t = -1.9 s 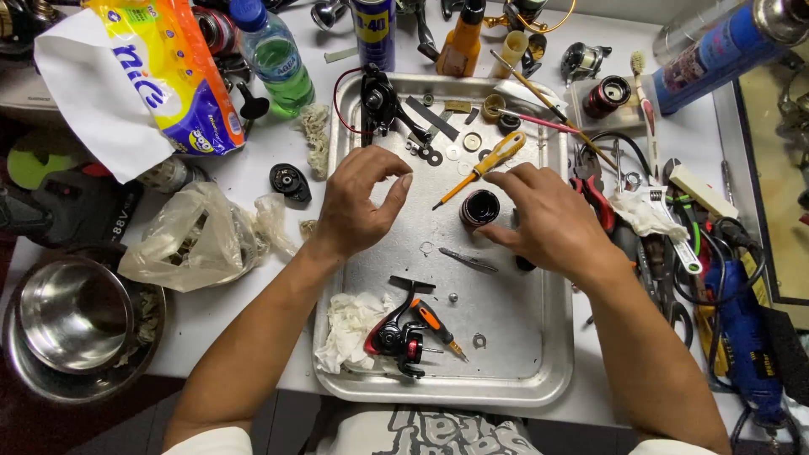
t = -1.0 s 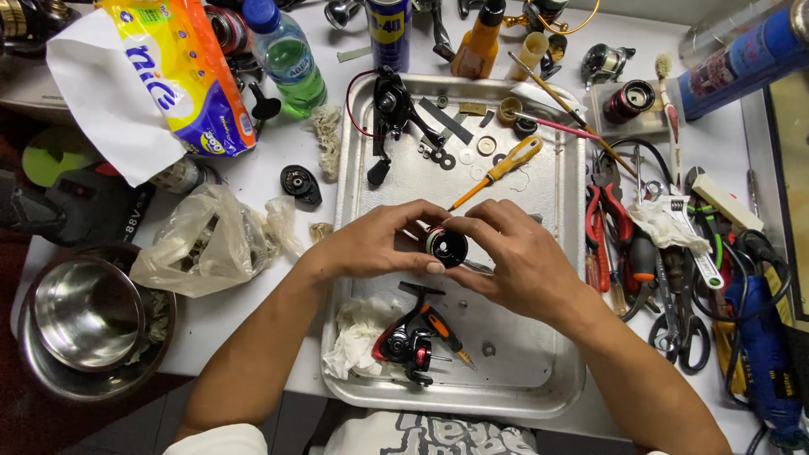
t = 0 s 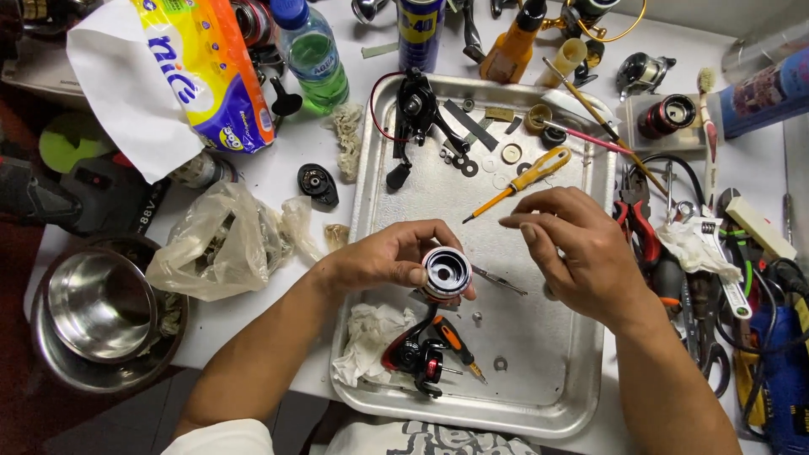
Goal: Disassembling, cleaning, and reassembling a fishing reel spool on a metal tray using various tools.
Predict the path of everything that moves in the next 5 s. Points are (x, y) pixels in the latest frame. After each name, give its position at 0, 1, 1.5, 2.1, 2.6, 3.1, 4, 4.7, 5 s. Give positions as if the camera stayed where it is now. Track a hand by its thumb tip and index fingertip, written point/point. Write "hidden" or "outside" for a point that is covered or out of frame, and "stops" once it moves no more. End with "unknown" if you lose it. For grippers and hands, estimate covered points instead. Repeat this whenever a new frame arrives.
black and red reel spool: (445, 273) (400, 189) (416, 198) (429, 211) (442, 229) (444, 229) (449, 232) (391, 175) (411, 197)
left hand: (425, 283)/(466, 263) (384, 207)/(405, 163) (409, 218)/(414, 171) (426, 235)/(429, 187) (454, 265)/(451, 208) (455, 263)/(454, 208) (447, 263)/(452, 209) (394, 202)/(384, 152) (414, 228)/(401, 167)
right hand: (524, 223)/(505, 226) (447, 192)/(436, 175) (445, 190)/(442, 183) (469, 196)/(469, 186) (465, 237)/(465, 237) (467, 235)/(466, 240) (490, 260)/(457, 259) (480, 205)/(474, 181) (455, 193)/(444, 160)

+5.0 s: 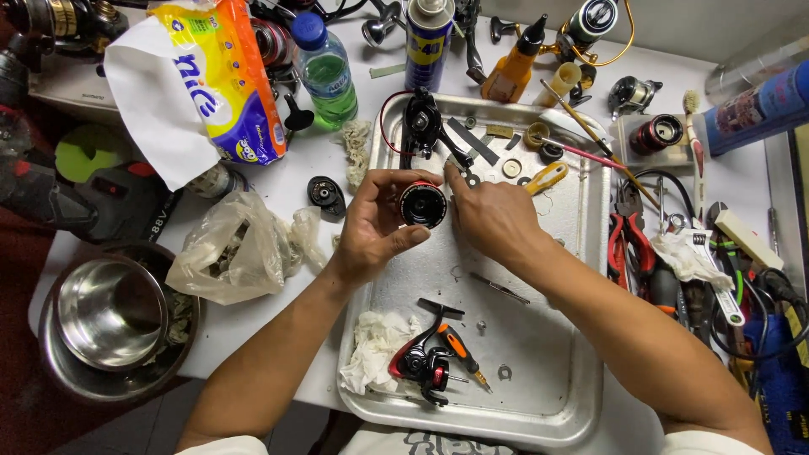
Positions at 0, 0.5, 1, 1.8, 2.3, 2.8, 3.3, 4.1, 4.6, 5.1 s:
black and red reel spool: (422, 205) (434, 222) (428, 224) (452, 253) (450, 239) (455, 250) (459, 253) (456, 239) (435, 210) (431, 222)
pink-handled small brush: (587, 154) (587, 154) (587, 154) (587, 154) (587, 154) (587, 154) (587, 154) (587, 154) (587, 154) (567, 146)
left hand: (426, 234)/(413, 177) (435, 257)/(425, 191) (425, 245)/(443, 210) (454, 256)/(477, 219) (452, 253)/(467, 210) (458, 262)/(476, 219) (464, 261)/(483, 220) (464, 260)/(471, 215) (405, 191)/(434, 190) (401, 192)/(442, 207)
right hand: (462, 203)/(450, 172) (459, 225)/(447, 195) (522, 227)/(514, 217) (469, 274)/(460, 251) (502, 255)/(511, 244) (510, 287)/(525, 280) (479, 250)/(490, 258) (522, 300)/(519, 294) (573, 246)/(583, 259) (582, 161)/(587, 160)

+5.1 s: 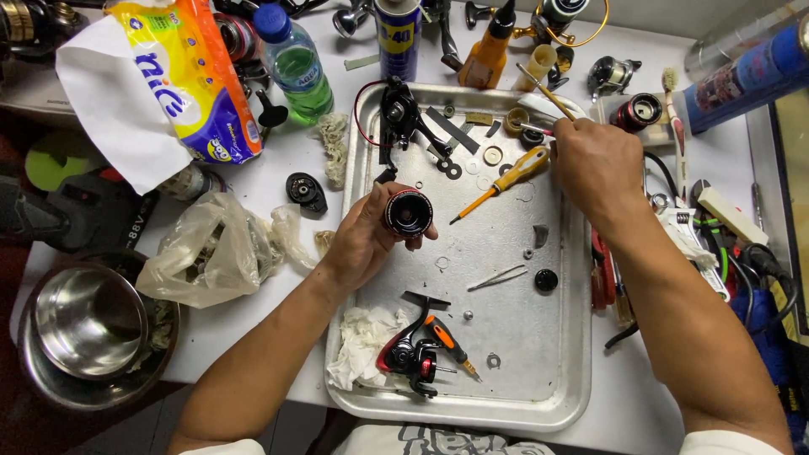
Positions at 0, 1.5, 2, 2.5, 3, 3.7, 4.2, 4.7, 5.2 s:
black and red reel spool: (408, 214) (419, 218) (418, 219) (420, 223) (425, 226) (437, 239) (434, 244) (428, 237) (432, 232)
pink-handled small brush: (546, 130) (553, 106) (560, 102) (496, 267) (469, 273) (489, 235) (497, 237) (487, 264) (473, 281)
left hand: (375, 185)/(419, 198) (391, 187)/(422, 208) (392, 189)/(424, 209) (394, 197)/(426, 218) (399, 204)/(427, 218) (416, 237)/(429, 209) (406, 231)/(440, 218) (396, 223)/(434, 217) (402, 227)/(429, 215)
right hand: (561, 145)/(566, 143) (538, 116)/(532, 105) (541, 111)/(535, 102) (465, 253)/(456, 241) (447, 257)/(439, 242) (456, 242)/(464, 236) (465, 244)/(462, 237) (459, 257)/(452, 242) (450, 265)/(448, 251)

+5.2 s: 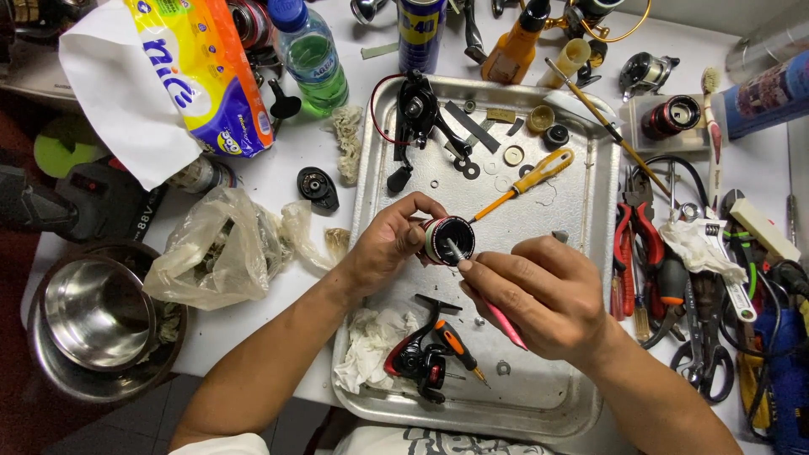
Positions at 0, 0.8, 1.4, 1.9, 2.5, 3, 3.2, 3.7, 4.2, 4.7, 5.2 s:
black and red reel spool: (447, 240) (452, 251) (452, 244) (454, 246) (435, 235) (424, 221) (424, 223) (427, 224) (409, 212) (389, 203) (405, 213)
pink-handled small brush: (493, 305) (525, 263) (489, 301) (511, 287) (670, 260) (588, 130) (587, 136) (578, 129) (579, 138) (584, 150) (584, 150)
left hand: (417, 236)/(445, 220) (424, 251)/(449, 217) (425, 251)/(440, 216) (433, 253)/(444, 211) (401, 218)/(441, 210) (382, 200)/(427, 199) (383, 202)/(428, 199) (385, 204)/(429, 200) (366, 193)/(416, 190) (347, 178)/(397, 177) (364, 185)/(409, 183)
right hand: (467, 282)/(466, 267) (489, 255)/(493, 253) (463, 278)/(475, 265) (482, 264)/(482, 266) (635, 238)/(628, 226) (581, 163)/(568, 142) (594, 160)/(600, 144) (593, 135)/(596, 129) (600, 144)/(602, 130) (451, 240)/(441, 227) (437, 241)/(437, 236)

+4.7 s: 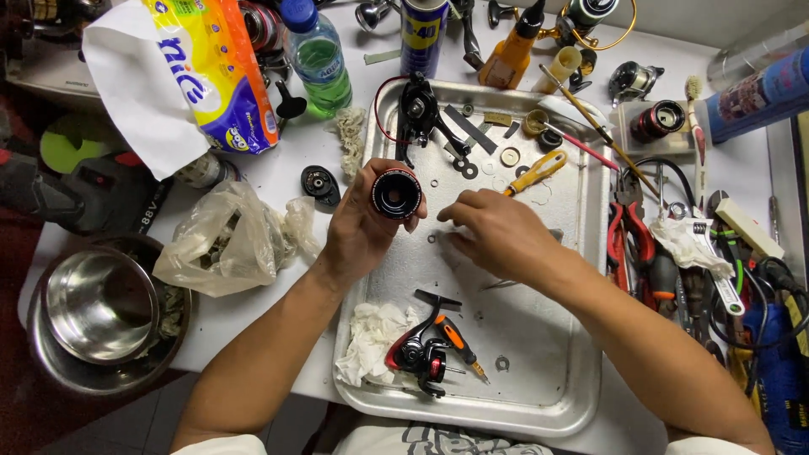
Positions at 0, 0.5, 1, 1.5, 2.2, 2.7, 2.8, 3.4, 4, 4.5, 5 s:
black and red reel spool: (396, 195) (411, 204) (417, 209) (425, 213) (432, 221) (434, 224) (435, 224) (414, 200) (404, 195) (413, 201) (425, 213)
small metal bearing ring: (434, 183) (434, 183) (434, 183) (434, 183) (434, 183) (434, 183) (434, 183) (434, 183) (442, 182) (450, 181) (443, 196)
small metal washer: (432, 239) (441, 232) (451, 224) (463, 215) hidden hidden hidden hidden hidden hidden hidden
left hand: (356, 169)/(403, 171) (373, 176)/(415, 177) (378, 180)/(419, 180) (387, 183)/(426, 183) (406, 193)/(437, 194) (408, 202)/(443, 201) (410, 202)/(443, 201) (386, 176)/(422, 189) (371, 167)/(412, 173) (379, 173)/(418, 177) (401, 185)/(432, 185)
right hand: (453, 235)/(444, 222) (440, 237)/(440, 231) (448, 235)/(451, 236) (471, 218)/(470, 209) (451, 211)/(438, 215) (457, 234)/(437, 222) (460, 234)/(439, 224) (502, 162)/(510, 165) (450, 187)/(446, 186) (456, 190)/(459, 176) (441, 217)/(437, 209)

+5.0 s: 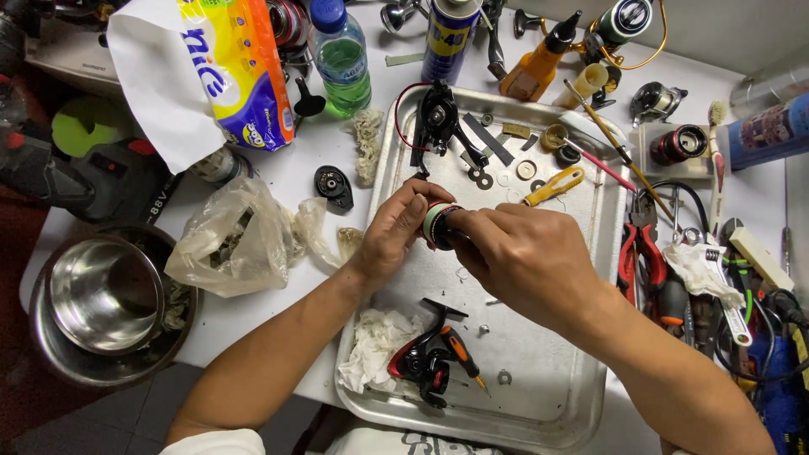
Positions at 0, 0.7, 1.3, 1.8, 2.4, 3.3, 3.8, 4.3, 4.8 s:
black and red reel spool: (440, 225) (446, 229) (448, 231) (450, 230) (453, 233) (455, 235) (464, 234) (452, 216) (452, 219)
crumpled white tissue: (373, 350) (373, 350) (373, 350) (373, 350) (373, 350) (373, 350) (373, 350) (368, 349) (370, 374)
small metal bearing ring: (459, 209) (446, 233) hidden hidden hidden (457, 236) (472, 239) (452, 222) (450, 225)
left hand: (418, 196)/(449, 197) (420, 198)/(453, 202) (421, 198)/(454, 204) (420, 200)/(453, 202) (427, 208)/(455, 206) (425, 237)/(454, 202) (450, 263)/(460, 215) (442, 243)/(447, 193) (442, 238)/(451, 193)
right hand: (459, 232)/(456, 224) (479, 248)/(461, 247) (462, 264)/(448, 242) (466, 267)/(452, 243) (471, 256)/(453, 241) (561, 250)/(563, 238) (712, 251)/(718, 242) (391, 367)/(390, 340) (381, 360)/(386, 354)

